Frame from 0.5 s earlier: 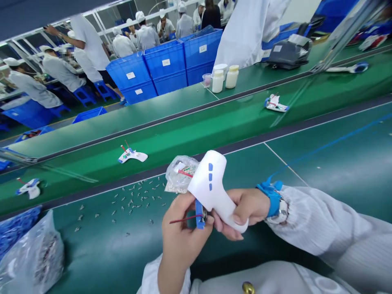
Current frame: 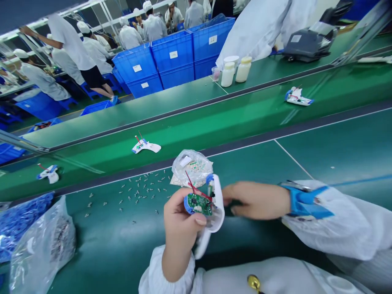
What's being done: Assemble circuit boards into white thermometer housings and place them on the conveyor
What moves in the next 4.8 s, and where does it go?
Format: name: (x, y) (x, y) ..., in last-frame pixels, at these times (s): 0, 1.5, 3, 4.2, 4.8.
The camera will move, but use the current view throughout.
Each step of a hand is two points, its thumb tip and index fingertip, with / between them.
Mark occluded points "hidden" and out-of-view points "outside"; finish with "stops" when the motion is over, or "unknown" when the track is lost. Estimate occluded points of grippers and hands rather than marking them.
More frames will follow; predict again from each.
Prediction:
white thermometer housing with circuit board: hidden (239, 185) hidden (257, 179) (291, 91)
left hand: (203, 218)/(201, 196) (235, 216)/(220, 202) (213, 207)/(215, 188) (222, 218)/(215, 193) (229, 222)/(220, 193)
right hand: (233, 212)/(219, 209) (210, 193)/(214, 199) (225, 199)/(255, 203) (233, 204)/(253, 220) (247, 114)/(251, 111)

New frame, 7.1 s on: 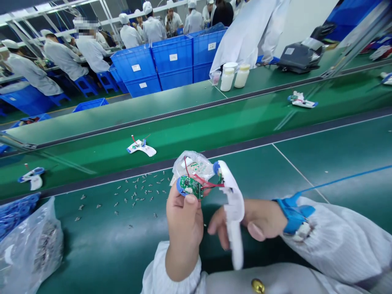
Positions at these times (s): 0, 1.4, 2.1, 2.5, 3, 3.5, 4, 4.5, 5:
white thermometer housing with circuit board: (229, 198) (228, 197) hidden (256, 177) (255, 187) (252, 188) (248, 197) (279, 101) (279, 101)
white thermometer housing with circuit board: (141, 148) (141, 148) (141, 148) (141, 148) (141, 148) (141, 148) (141, 148) (141, 148) (216, 133)
left hand: (195, 188)/(195, 177) (201, 183)/(207, 181) (211, 199)/(207, 178) (217, 208)/(212, 183) (219, 215)/(215, 184) (222, 215)/(209, 182) (229, 213)/(213, 185) (234, 221)/(224, 188) (203, 185)/(200, 176)
right hand: (245, 224)/(219, 231) (219, 200)/(211, 212) (218, 187)/(232, 205) (227, 192)/(250, 210) (229, 194)/(263, 200) (225, 200)/(252, 210) (228, 196)/(245, 211) (231, 124)/(233, 120) (213, 152)/(213, 149)

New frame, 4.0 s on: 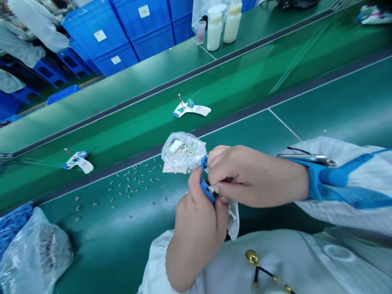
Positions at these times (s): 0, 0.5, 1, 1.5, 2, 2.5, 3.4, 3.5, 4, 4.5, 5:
white thermometer housing with circuit board: (192, 109) (192, 109) (197, 116) (190, 168) (189, 169) (184, 194) (173, 237) (174, 230) (176, 198) (172, 199) (173, 194)
left hand: (221, 197)/(203, 169) (227, 203)/(215, 169) (191, 172)/(188, 161) (182, 175)/(182, 159) (192, 167)/(195, 170) (166, 171)/(182, 164) (190, 181)/(181, 173) (194, 181)/(184, 175) (179, 170)/(181, 165) (172, 168)/(177, 168) (174, 168)/(178, 162)
right hand: (218, 182)/(237, 196) (219, 94)/(222, 89) (200, 132)/(201, 128) (217, 177)/(203, 193) (212, 190)/(203, 195) (215, 205)/(206, 209) (180, 181)/(181, 183) (179, 179)/(186, 187) (190, 145)/(188, 149) (189, 177)/(179, 184) (190, 162)/(198, 176)

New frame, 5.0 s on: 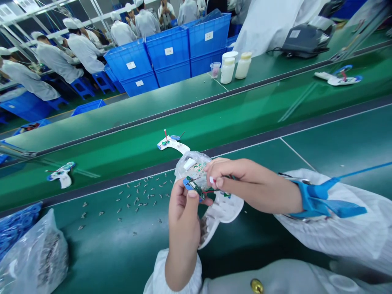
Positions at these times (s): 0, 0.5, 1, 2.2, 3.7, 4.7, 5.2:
white thermometer housing with circuit board: (217, 208) (222, 212) (228, 220) (227, 221) (283, 92) stops
white thermometer housing with circuit board: (173, 144) (173, 144) (173, 144) (173, 144) (221, 165) (222, 203) (225, 197)
left hand: (195, 184)/(197, 179) (207, 205)/(201, 181) (213, 205)/(207, 181) (226, 221)/(210, 188) (209, 195)/(192, 173) (205, 187)/(221, 210) (198, 193)/(201, 184)
right hand: (211, 181)/(218, 196) (215, 191)/(229, 207) (220, 189)/(239, 208) (224, 200)/(247, 213) (245, 193)/(225, 201) (266, 234)/(244, 244) (262, 246)/(237, 241)

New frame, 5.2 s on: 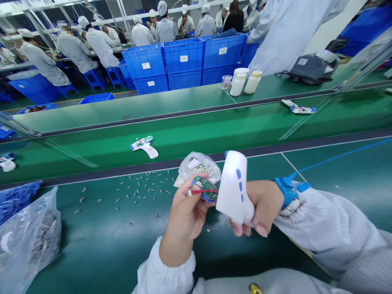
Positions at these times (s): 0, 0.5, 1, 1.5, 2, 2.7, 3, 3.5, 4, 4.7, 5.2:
white thermometer housing with circuit board: (233, 189) (213, 182) (218, 179) (233, 190) (236, 192) (241, 193) (250, 202) (246, 205) (249, 213) (234, 208) (279, 122)
left hand: (207, 184)/(209, 178) (211, 196)/(195, 181) (219, 199)/(204, 187) (211, 188)/(202, 183) (204, 182)/(204, 183) (210, 193)/(212, 178) (217, 199)/(219, 183) (218, 205)/(216, 183) (221, 210)/(216, 185) (225, 215)/(214, 191) (228, 211)/(218, 182)
right hand: (262, 238)/(237, 235) (221, 183)/(224, 181) (214, 188)/(220, 197) (216, 159)/(208, 149) (215, 195)/(215, 195) (222, 188)/(230, 205) (229, 190)/(239, 210) (230, 192)/(252, 209) (231, 196)/(260, 212) (233, 204)/(254, 219) (270, 119)/(269, 122)

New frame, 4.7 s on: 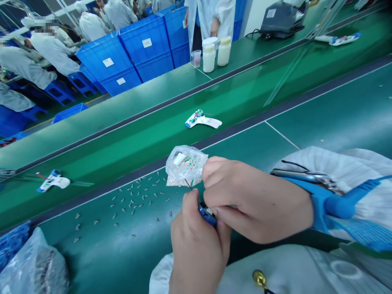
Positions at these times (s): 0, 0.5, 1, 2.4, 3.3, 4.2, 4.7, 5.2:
white thermometer housing with circuit board: (209, 214) (242, 102) (314, 49) stops
white thermometer housing with circuit board: (203, 120) (203, 120) (213, 98) (208, 206) (201, 199) hidden hidden (232, 262)
left hand: (214, 210)/(198, 189) (218, 203)/(204, 175) (210, 195)/(206, 179) (201, 194)/(193, 185) (191, 187)/(185, 189) unknown
right hand: (215, 202)/(238, 214) (244, 92)/(245, 95) (212, 116)/(213, 113) (205, 174)/(194, 172) (199, 179)/(204, 191) (205, 166)/(201, 179) (209, 188)/(212, 206) (213, 219)/(223, 244)

